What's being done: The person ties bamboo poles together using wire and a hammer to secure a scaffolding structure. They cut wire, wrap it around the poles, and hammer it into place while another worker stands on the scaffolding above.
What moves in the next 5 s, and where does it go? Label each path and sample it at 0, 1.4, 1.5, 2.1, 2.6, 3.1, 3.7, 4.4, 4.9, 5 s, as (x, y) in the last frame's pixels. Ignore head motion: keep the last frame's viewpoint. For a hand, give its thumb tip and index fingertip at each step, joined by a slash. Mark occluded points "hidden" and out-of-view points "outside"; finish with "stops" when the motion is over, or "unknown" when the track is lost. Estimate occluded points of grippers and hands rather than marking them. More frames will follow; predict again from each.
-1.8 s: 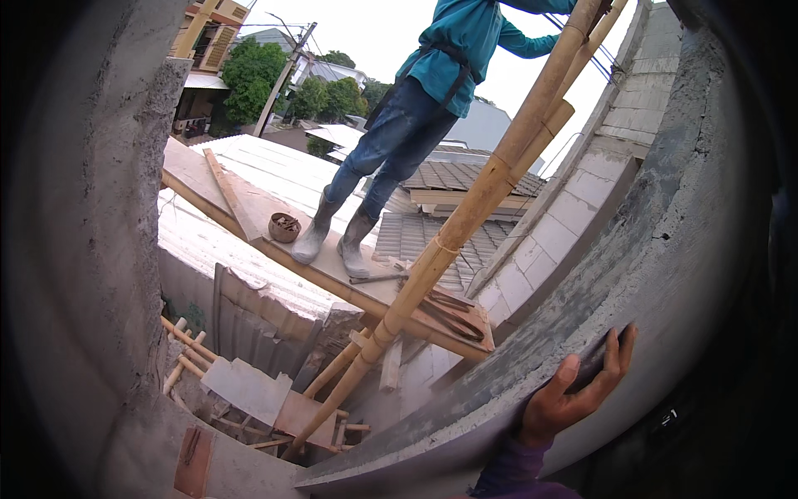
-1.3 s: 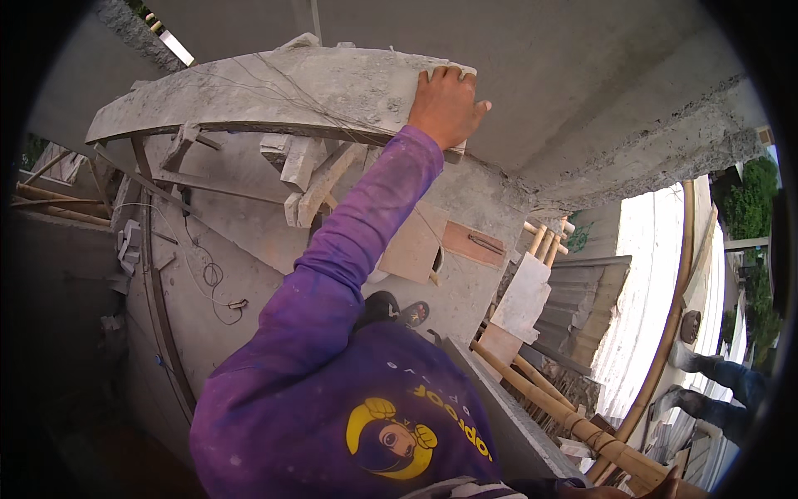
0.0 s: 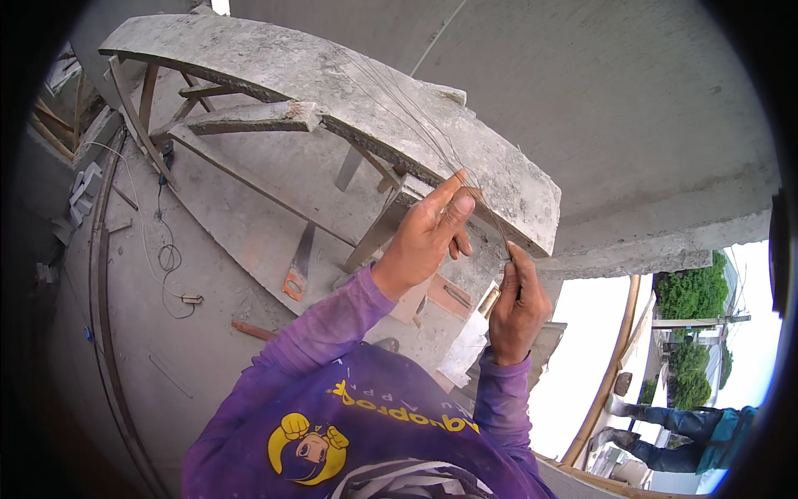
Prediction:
thin wire strands: (430, 137) (678, 369) (683, 371) (693, 372) (697, 361) (685, 341) (696, 434) (707, 445) hidden hidden
left hand: (466, 203)/(469, 183) (697, 373)/(690, 376) (700, 375)/(694, 379) (724, 374)/(720, 384) (730, 330)/(726, 339) (739, 301)/(739, 302) (725, 390)/(724, 390) (677, 344)/(671, 349) (659, 324)/(653, 329) (649, 312)/(643, 317)
right hand: (512, 266)/(513, 245) (654, 379)/(661, 368) (653, 383)/(658, 373) (657, 391)/(661, 380) (655, 396)/(653, 385) (651, 380)/(651, 372) (672, 438)/(675, 431) (710, 447)/(713, 441) unknown

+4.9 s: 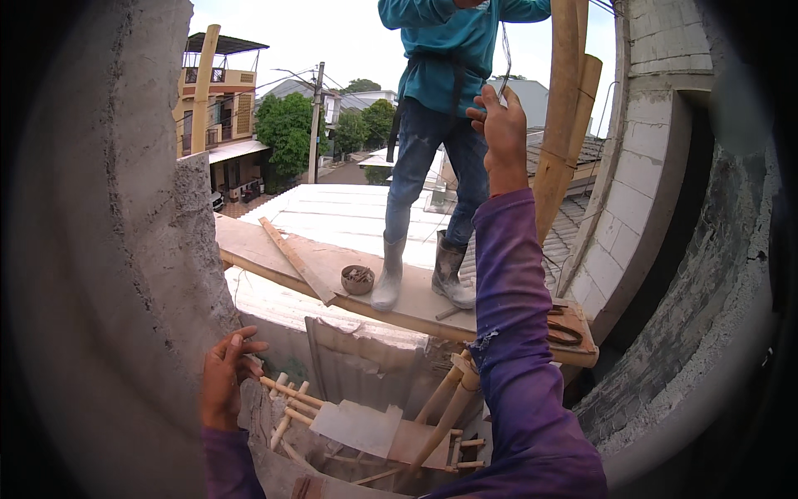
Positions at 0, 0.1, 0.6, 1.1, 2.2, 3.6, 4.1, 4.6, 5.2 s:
left hand: (234, 338)/(250, 335) (220, 365)/(235, 360) outside outside unknown
right hand: (480, 87)/(493, 89) (455, 88)/(486, 86) (169, 498)/(155, 486) unknown

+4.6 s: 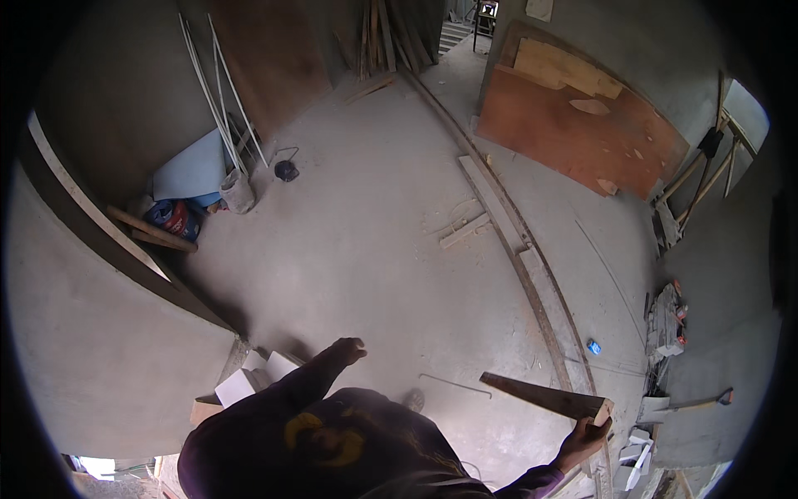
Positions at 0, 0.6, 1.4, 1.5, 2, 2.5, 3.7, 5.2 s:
short wooden beam: (549, 397) (484, 230) (391, 59) (383, 52) (354, 32) (346, 31) (331, 54) hidden
left hand: (366, 353)/(360, 345) (298, 321)/(298, 329) (297, 202)/(297, 209) (302, 211)/(297, 214) (288, 113)/(287, 118) (314, 114)/(316, 120) (339, 141)/(343, 146) (344, 155)/(349, 160)
right hand: (587, 418)/(600, 413) (507, 204)/(513, 195) (408, 53)/(413, 49) (399, 46)/(403, 42) (366, 24)/(371, 22) (353, 27)/(358, 26) (337, 71)/(340, 70) (247, 143)/(247, 145)

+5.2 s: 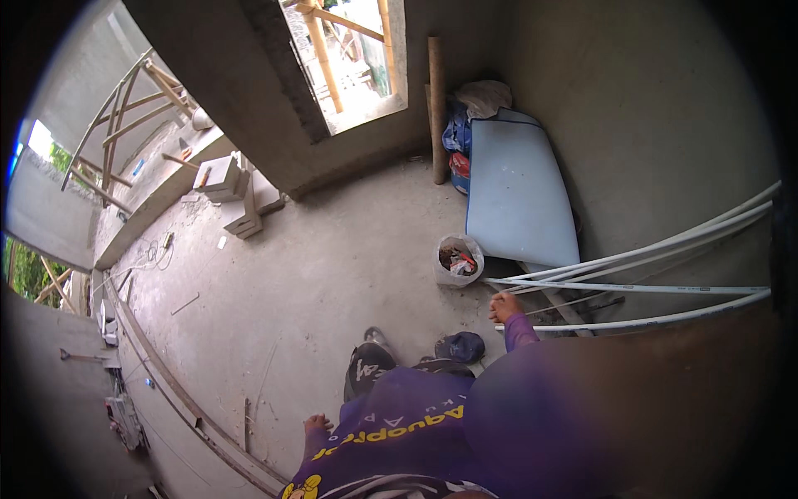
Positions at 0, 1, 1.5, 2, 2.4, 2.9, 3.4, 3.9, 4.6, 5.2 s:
left hand: (320, 409)/(323, 409) (323, 167)/(325, 167) (341, 89)/(343, 87) (346, 56)/(352, 56) (348, 53)/(350, 54) (309, 54)/(307, 61) (320, 29)/(320, 40) (315, 20)/(314, 32) (314, 45)/(314, 58) (314, 25)/(313, 35)
right hand: (492, 304)/(491, 302) (364, 19)/(364, 16) outside outside outside outside outside outside outside outside

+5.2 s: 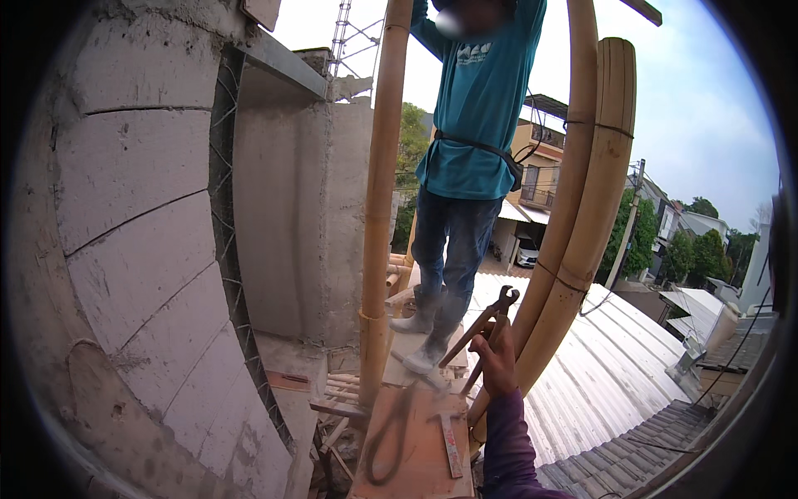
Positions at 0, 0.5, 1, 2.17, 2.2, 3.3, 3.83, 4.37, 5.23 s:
looped bundle of tie wire: (389, 434) (389, 434) (389, 434) (387, 433) (388, 434) (402, 436) (406, 430) stops
rusty wire-cutting pincers: (484, 327) (457, 320) (455, 340) (437, 416) (437, 419) (445, 420) stops
left hand: outside (357, 487)/(354, 478) (375, 484)/(371, 473) (369, 472)/(361, 467) (369, 472)/(363, 467) (389, 453)/(386, 455) (386, 437)/(392, 437) (390, 432)/(395, 430) (397, 443)/(405, 442)
right hand: (470, 337)/(473, 325) (443, 327)/(431, 328) (446, 348)/(437, 352) (443, 434)/(450, 426) (445, 435)/(451, 428) (389, 458)/(396, 455) (397, 451)/(403, 449) (396, 443)/(399, 440) (420, 450)/(414, 446)

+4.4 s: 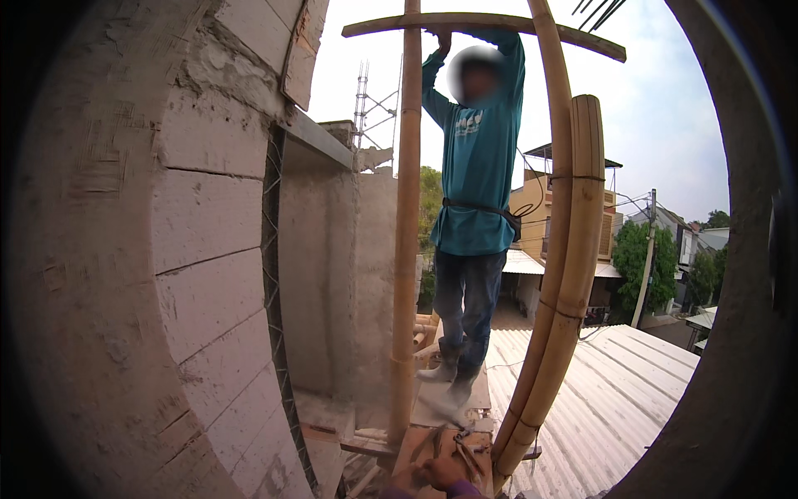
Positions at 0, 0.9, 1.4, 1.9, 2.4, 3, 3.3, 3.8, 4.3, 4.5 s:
left hand: (415, 462)/(420, 460) (422, 468)/(429, 467) (425, 463)/(431, 461) (424, 464)/(428, 462) (425, 465)/(430, 463) (428, 464)/(430, 467) (428, 462)/(432, 466) (426, 462)/(430, 466) (426, 468)/(432, 475) (417, 473)/(426, 477)
right hand: (421, 471)/(424, 469) (443, 472)/(438, 470) (439, 469)/(440, 468) (441, 465)/(442, 466) (442, 467)/(444, 468) (439, 465)/(441, 468) (440, 465)/(438, 467) (433, 468)/(431, 466) (433, 471)/(438, 474) (424, 478)/(431, 483)

